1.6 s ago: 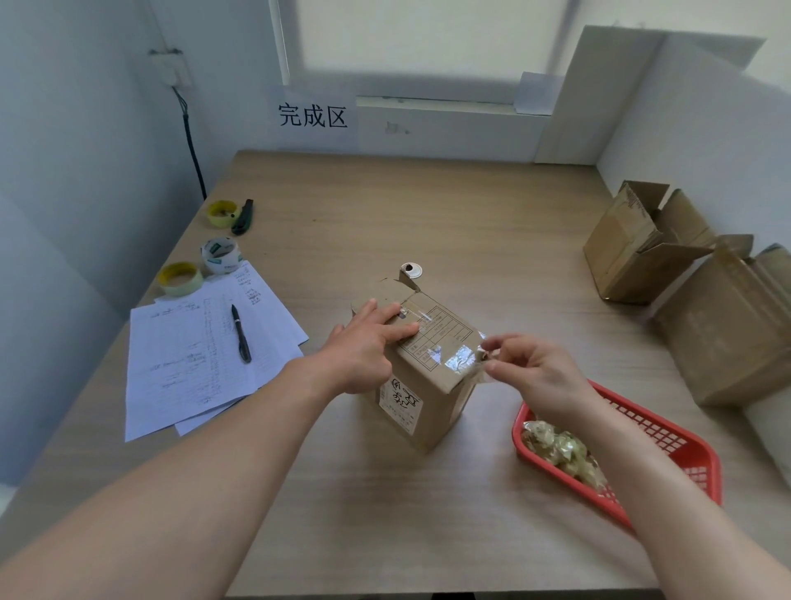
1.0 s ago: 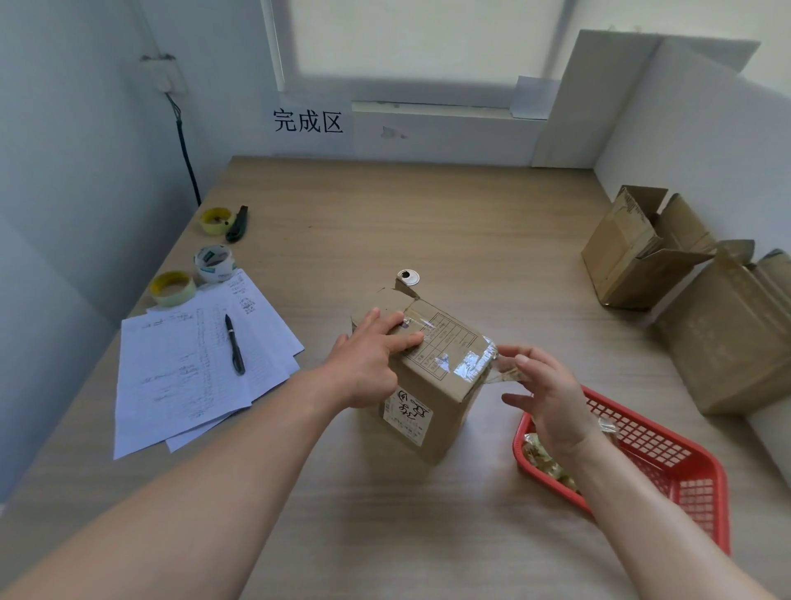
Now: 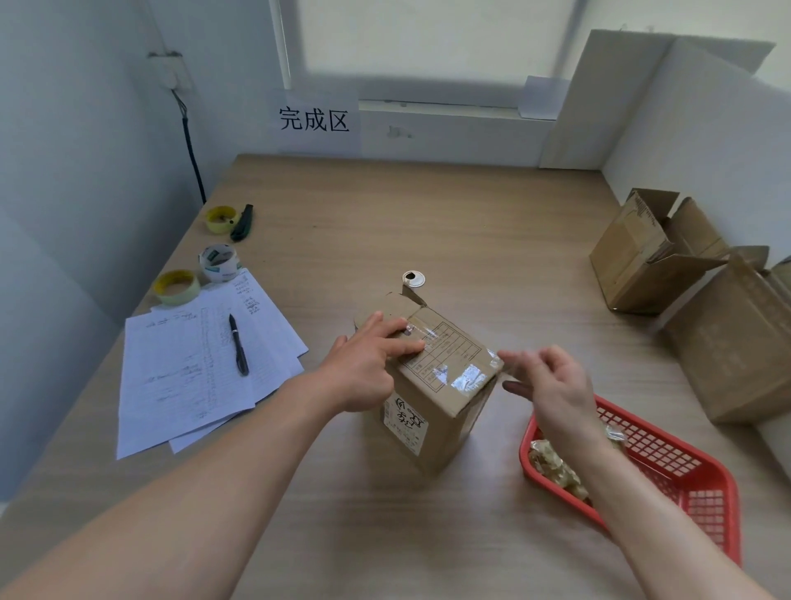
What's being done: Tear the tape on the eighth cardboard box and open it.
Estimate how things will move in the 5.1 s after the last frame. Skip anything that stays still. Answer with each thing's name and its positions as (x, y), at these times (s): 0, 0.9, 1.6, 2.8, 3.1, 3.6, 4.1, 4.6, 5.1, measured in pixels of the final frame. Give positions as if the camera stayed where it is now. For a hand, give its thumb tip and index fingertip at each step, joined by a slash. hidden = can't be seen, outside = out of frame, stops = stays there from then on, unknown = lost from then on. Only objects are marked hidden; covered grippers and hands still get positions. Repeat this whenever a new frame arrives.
strip of yellowish clear packing tape: (502, 365) (513, 378) (532, 385) (495, 399) (487, 398) (489, 402) hidden hidden hidden
left hand: (372, 373)/(424, 339) (376, 382)/(426, 346) (385, 380)/(428, 345) (480, 414)/(440, 344) (458, 396)/(444, 351) (460, 397)/(444, 355) (463, 397)/(439, 350) stops
right hand: (517, 352)/(512, 369) (525, 361)/(516, 374) (547, 368)/(526, 368) (484, 405)/(486, 396) (458, 407)/(490, 400) (472, 408)/(490, 387) (460, 394)/(480, 386) (471, 406)/(493, 388) (498, 388)/(494, 392)

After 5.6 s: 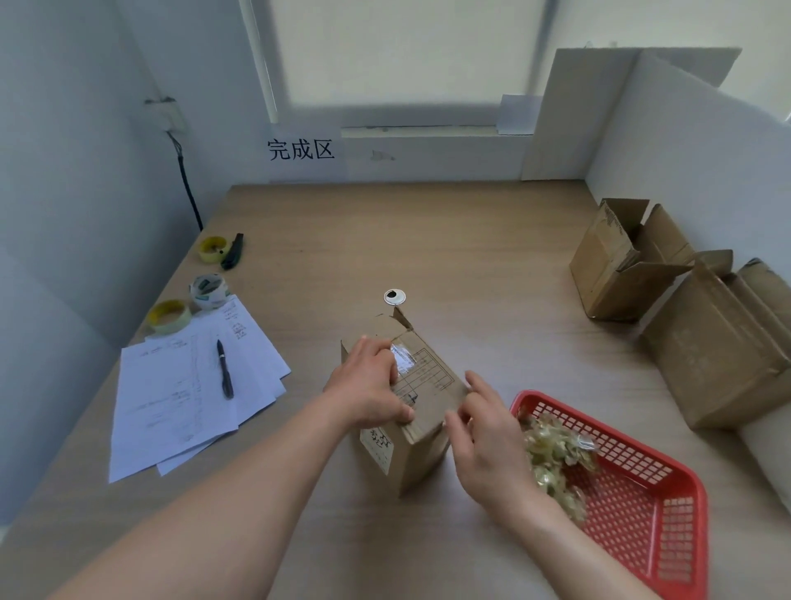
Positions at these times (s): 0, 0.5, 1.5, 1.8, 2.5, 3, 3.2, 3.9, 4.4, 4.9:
small cardboard box with white labels: (405, 402) (413, 402) (333, 425) (327, 425) (357, 429) (347, 418) (344, 416) (337, 413) (345, 416) (345, 416)
strip of yellowish clear packing tape: hidden (451, 435) (328, 418) (354, 392) (389, 392) (365, 388) (362, 388) (378, 369) (369, 375) (382, 370)
left hand: (414, 413)/(392, 380) (415, 414)/(397, 382) (310, 445)/(290, 417) (307, 442)/(290, 413) (354, 479)/(302, 411) (366, 469)/(341, 395) (352, 469)/(337, 394) (342, 465)/(335, 387) stops
right hand: (448, 411)/(459, 429) (446, 402)/(456, 434) (328, 405)/(340, 420) (365, 353)/(355, 362) (372, 405)/(379, 379) (371, 385)/(373, 384) (371, 397)/(356, 388) (385, 359)/(390, 349) (371, 384)/(383, 389) (394, 345)/(402, 376)

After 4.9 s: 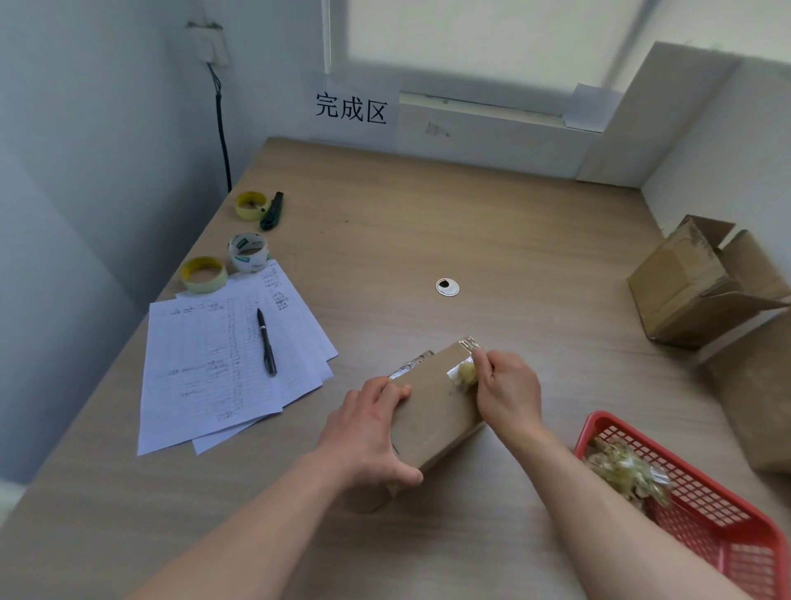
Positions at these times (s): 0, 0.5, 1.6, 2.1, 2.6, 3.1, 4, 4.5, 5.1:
small cardboard box with white labels: (423, 419) (417, 427) (421, 428) (419, 429) (402, 436) (396, 433) (398, 438) (387, 440) (376, 418)
strip of yellowish clear packing tape: (465, 372) (465, 370) (493, 367) (485, 368) (473, 387) (471, 399) (474, 403) (474, 389) (469, 386)
left hand: (420, 477)/(408, 384) (404, 491)/(396, 392) (397, 493)/(393, 394) (399, 494)/(395, 396) (365, 506)/(367, 406) (411, 473)/(390, 399) (410, 472)/(392, 395) (393, 447)/(389, 374) (390, 359)/(383, 345)
right hand: (480, 347)/(489, 383) (476, 361)/(483, 382) (509, 354)/(505, 362) (479, 366)/(497, 382) (477, 372)/(476, 396) (457, 410)/(461, 413) (460, 408)/(475, 439) (486, 385)/(497, 430) (480, 369)/(468, 397)

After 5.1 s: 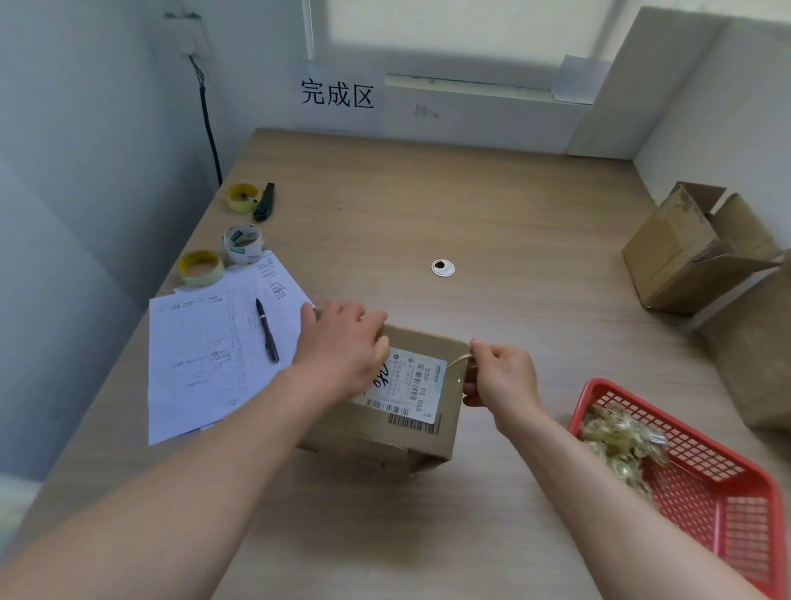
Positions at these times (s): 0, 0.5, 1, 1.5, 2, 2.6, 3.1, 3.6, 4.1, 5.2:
small cardboard box with white labels: (378, 393) (377, 383) (379, 374) (385, 393) (377, 417) (379, 414) (379, 419) (376, 410) (393, 450) (388, 447)
strip of yellowish clear packing tape: (467, 359) (471, 356) (460, 347) (459, 370) (458, 393) (470, 387) (478, 401) (461, 355) (484, 407) (478, 405)
left hand: (389, 335)/(381, 323) (421, 353)/(392, 298) (422, 345)/(395, 300) (422, 360)/(402, 323) (406, 376)/(385, 337) (401, 375)/(383, 335) (402, 375)/(381, 338) (410, 428)/(387, 376) (433, 508)/(421, 428) (419, 503)/(414, 427)
right hand: (477, 341)/(467, 369) (476, 359)/(464, 362) (465, 349)/(457, 341) (463, 366)/(471, 369) (464, 402)/(461, 395) (464, 380)/(489, 366) (495, 399)/(484, 403) (466, 328)/(462, 337) (474, 391)/(475, 391) (482, 393)/(480, 408)

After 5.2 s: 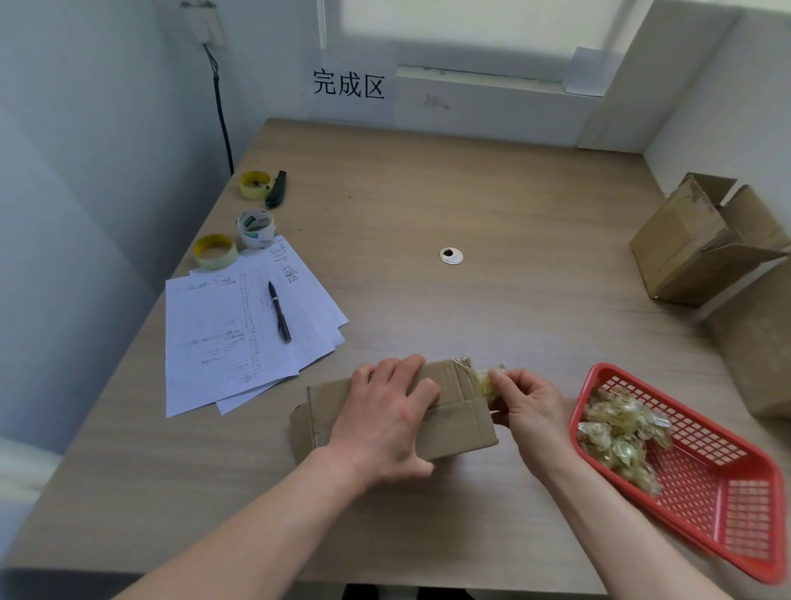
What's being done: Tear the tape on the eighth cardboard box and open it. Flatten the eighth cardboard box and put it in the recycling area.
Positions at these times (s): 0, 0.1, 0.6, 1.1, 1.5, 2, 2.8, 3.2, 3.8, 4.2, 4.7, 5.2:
small cardboard box with white labels: (398, 418) (398, 419) (393, 420) (386, 416) (386, 423) (388, 430) (411, 395) (449, 398) (461, 397) (466, 400) stops
strip of yellowish clear packing tape: (486, 382) (485, 384) (473, 368) (472, 347) (457, 365) (456, 380) (508, 394) (536, 402) (637, 396) (609, 425) (614, 415) hidden
left hand: (428, 472)/(424, 400) (426, 473)/(423, 403) (421, 470)/(419, 404) (406, 471)/(414, 405) (405, 485)/(415, 415) (403, 500)/(418, 431) (436, 440)/(438, 383) (478, 441)/(479, 382) (493, 438)/(484, 382) (497, 438)/(483, 385) (500, 435)/(483, 383) (507, 437)/(488, 382)
right hand: (490, 370)/(488, 385) (489, 365)/(482, 384) (476, 337)/(470, 362) (474, 343)/(467, 337) (452, 332)/(453, 369) (453, 360)/(468, 395) (495, 376)/(486, 390) (536, 384)/(543, 396) (646, 361)/(640, 385) (597, 423)/(602, 392) (613, 410)/(619, 384) (578, 385)/(573, 370)

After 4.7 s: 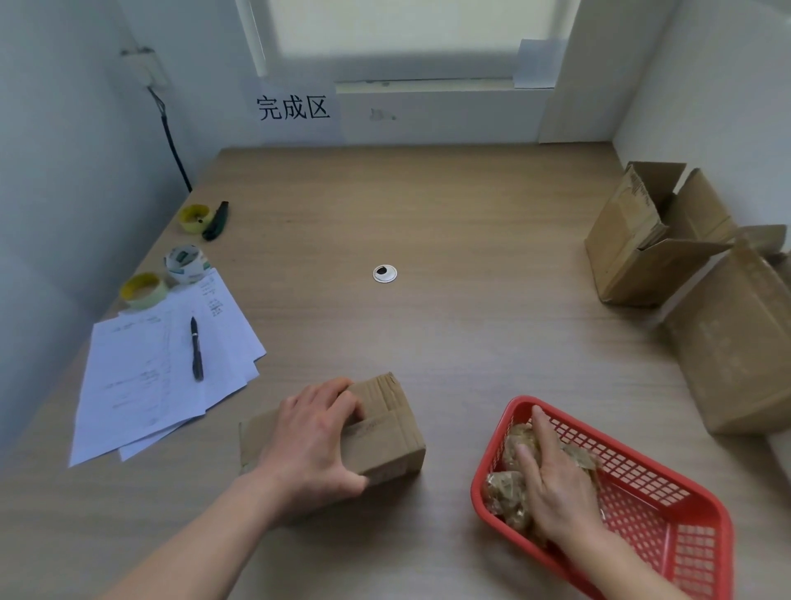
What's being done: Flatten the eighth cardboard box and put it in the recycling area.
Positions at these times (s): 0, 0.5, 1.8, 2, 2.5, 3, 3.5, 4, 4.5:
small cardboard box with white labels: (335, 444) (338, 447) (250, 450) (247, 452) (251, 463) (241, 471) (249, 476) (249, 459) (278, 501)
left hand: (367, 482)/(356, 422) (374, 484)/(363, 420) (173, 493)/(188, 398) (191, 475)/(191, 408) (218, 478)/(183, 406) (184, 430)/(190, 439) (201, 493)/(188, 416) (189, 527)/(212, 422) (217, 595)/(277, 512)
right hand: (520, 441)/(535, 409) (465, 418)/(463, 400) (316, 474)/(315, 439) (311, 474)/(308, 413) (275, 458)/(315, 413) (283, 405)/(324, 442) (292, 455)/(330, 391) (346, 462)/(330, 394) (355, 511)/(371, 471)

